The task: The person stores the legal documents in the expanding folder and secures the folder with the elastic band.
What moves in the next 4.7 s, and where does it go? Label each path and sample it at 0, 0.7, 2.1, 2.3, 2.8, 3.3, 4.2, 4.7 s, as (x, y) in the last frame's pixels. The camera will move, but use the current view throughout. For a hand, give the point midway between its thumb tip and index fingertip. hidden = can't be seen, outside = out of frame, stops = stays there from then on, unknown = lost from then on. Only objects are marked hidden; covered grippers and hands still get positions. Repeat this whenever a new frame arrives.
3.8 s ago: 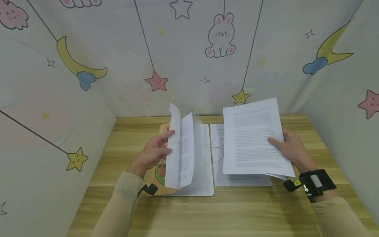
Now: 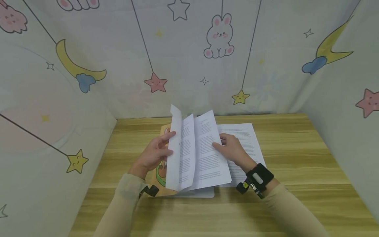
right hand: (211, 140) (212, 142) (208, 142) (207, 143) (204, 147) (204, 148) (204, 147) (200, 151)

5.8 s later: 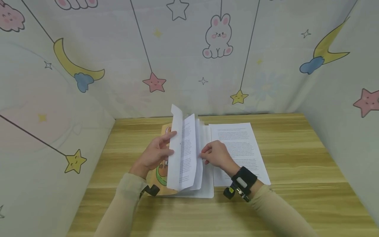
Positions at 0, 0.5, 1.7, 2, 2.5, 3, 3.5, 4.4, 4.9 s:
right hand: (198, 154) (207, 149) (250, 153) stops

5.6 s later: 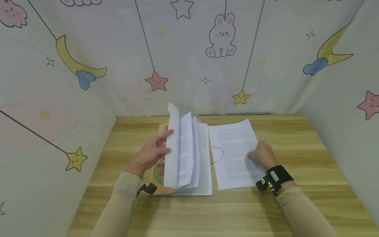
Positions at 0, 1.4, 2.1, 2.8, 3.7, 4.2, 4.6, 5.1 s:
white printed documents: (237, 154) (244, 156) (251, 152) (250, 140) (234, 140) (225, 145) (223, 149) (215, 151)
right hand: (249, 153) (255, 151) (261, 146) (262, 139) (244, 137) (235, 141) (231, 144) (224, 145)

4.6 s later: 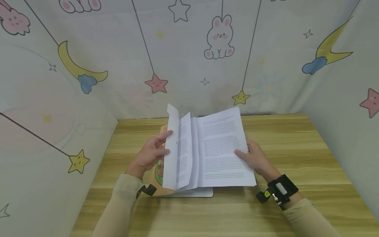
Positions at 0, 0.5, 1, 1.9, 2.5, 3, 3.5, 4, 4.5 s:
white printed documents: (223, 149) (215, 151) (209, 154) (207, 155) (205, 155) (204, 155) stops
right hand: (231, 144) (224, 146) (214, 148) (215, 150) (208, 152) (204, 152) (205, 152) (203, 154) (201, 155)

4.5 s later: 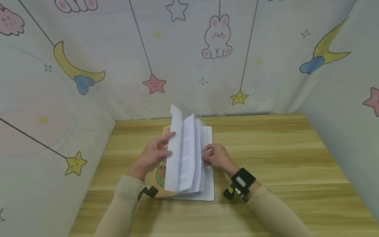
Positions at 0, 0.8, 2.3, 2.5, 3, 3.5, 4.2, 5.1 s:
left hand: (172, 142) (175, 143) (199, 149) (202, 151) (205, 156) (204, 157) (179, 157) unknown
right hand: (200, 155) (205, 152) (221, 152) (221, 152) (220, 151) (221, 148) (222, 148) (220, 152)

